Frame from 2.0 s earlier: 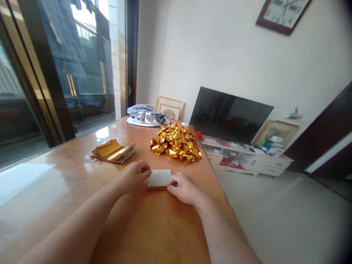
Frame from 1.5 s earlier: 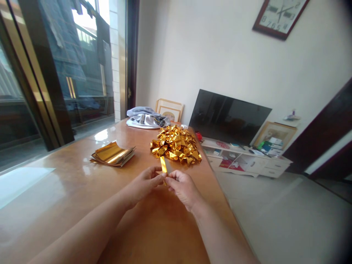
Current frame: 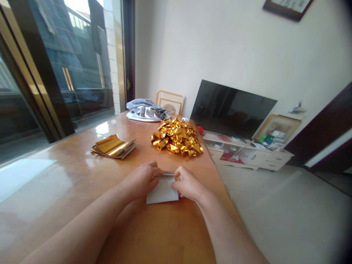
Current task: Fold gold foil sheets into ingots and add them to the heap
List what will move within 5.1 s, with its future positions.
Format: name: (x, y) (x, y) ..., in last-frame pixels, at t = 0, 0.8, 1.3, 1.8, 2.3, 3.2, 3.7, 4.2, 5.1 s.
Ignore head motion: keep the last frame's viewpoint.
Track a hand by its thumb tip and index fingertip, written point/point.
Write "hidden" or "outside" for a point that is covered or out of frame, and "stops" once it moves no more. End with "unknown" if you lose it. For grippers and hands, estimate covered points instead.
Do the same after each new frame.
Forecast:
gold foil sheet with white back: (163, 189) (163, 187) (163, 184) (164, 180) (169, 177) (162, 177) stops
left hand: (155, 179)/(163, 180) (158, 181)/(161, 183) (158, 181)/(161, 180) (162, 178)/(161, 182) (166, 176)/(164, 180) (156, 177)/(158, 175) (156, 174)/(158, 179) (157, 173)/(159, 180) (153, 177)/(157, 175)
right hand: (174, 186)/(175, 178) (179, 183)/(177, 182) (176, 190)/(177, 186) (173, 188)/(169, 186) (176, 181)/(180, 186) (168, 186)/(169, 184) (168, 187)/(168, 180) (166, 187)/(166, 180) (164, 189)/(165, 177)

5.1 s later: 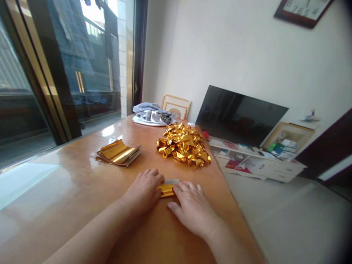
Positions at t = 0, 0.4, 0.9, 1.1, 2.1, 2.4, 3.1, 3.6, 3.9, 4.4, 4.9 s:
left hand: (159, 189)/(162, 187) (158, 189)/(160, 194) (159, 189)/(158, 197) (161, 189)/(159, 197) (158, 189)/(157, 186) (158, 187)/(165, 188) (163, 192)/(164, 198) (161, 190)/(162, 187) (159, 190)/(159, 187) (163, 191)/(166, 194) (164, 194)/(169, 199)

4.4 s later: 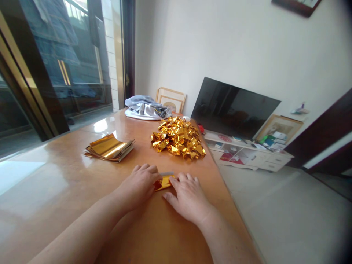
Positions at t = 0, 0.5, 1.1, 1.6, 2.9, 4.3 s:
left hand: (157, 184)/(160, 187) (157, 188)/(163, 192) (158, 189)/(163, 194) (157, 189)/(162, 194) (156, 186)/(166, 187) unknown
right hand: (165, 194)/(170, 183) (167, 195)/(170, 181) (168, 203)/(170, 193) (176, 191)/(178, 186) (165, 203)/(158, 194) (182, 189)/(180, 193)

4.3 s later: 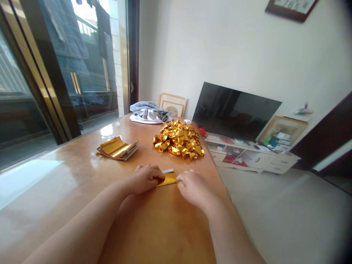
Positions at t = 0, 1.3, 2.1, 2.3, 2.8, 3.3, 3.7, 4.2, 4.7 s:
gold foil sheet with white back: (167, 177) (162, 180) (164, 180) (165, 180) (166, 180) (167, 178) (169, 179) (172, 182) (172, 184)
right hand: (181, 183)/(179, 188) (172, 177)/(170, 177) (174, 173)/(174, 174) (174, 174)/(174, 175) (174, 173)/(175, 174) (172, 172)/(173, 173) (176, 167)/(176, 172) (178, 167)/(179, 173) (178, 168)/(179, 173)

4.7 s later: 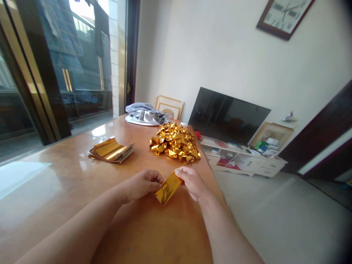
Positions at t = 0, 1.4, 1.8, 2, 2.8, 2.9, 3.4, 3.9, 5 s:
gold foil sheet with white back: (169, 188) (167, 190) (163, 190) (163, 192) (163, 190) (162, 190) (160, 190) (157, 190) (156, 187)
left hand: (166, 188)/(164, 188) (157, 190)/(161, 183) (157, 189)/(161, 181) (160, 188)/(160, 182) (165, 187)/(159, 181) (163, 187)/(158, 181) (159, 187)/(156, 179) (158, 188)/(156, 180) (147, 192)/(151, 196)
right hand: (175, 171)/(176, 177) (175, 174)/(176, 179) (172, 186)/(173, 193) (169, 192)/(167, 197) (166, 195)/(164, 194) (166, 195)/(164, 194) (162, 207)/(162, 195) (163, 198)/(160, 193) (162, 193)/(163, 196)

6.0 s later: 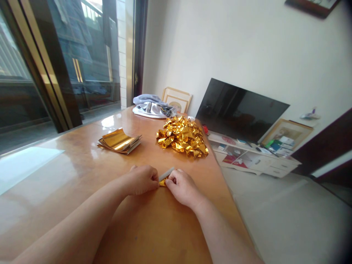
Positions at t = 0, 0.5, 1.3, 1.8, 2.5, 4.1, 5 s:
left hand: (156, 184)/(155, 187) (158, 181)/(154, 187) (161, 180)/(154, 186) (161, 179)/(164, 180) (161, 180)/(165, 182) stops
right hand: (169, 181)/(172, 185) (170, 181)/(171, 181) (170, 180)/(172, 182) (171, 181)/(171, 182) (174, 194)/(162, 191) (167, 194)/(160, 189) (178, 187)/(174, 192)

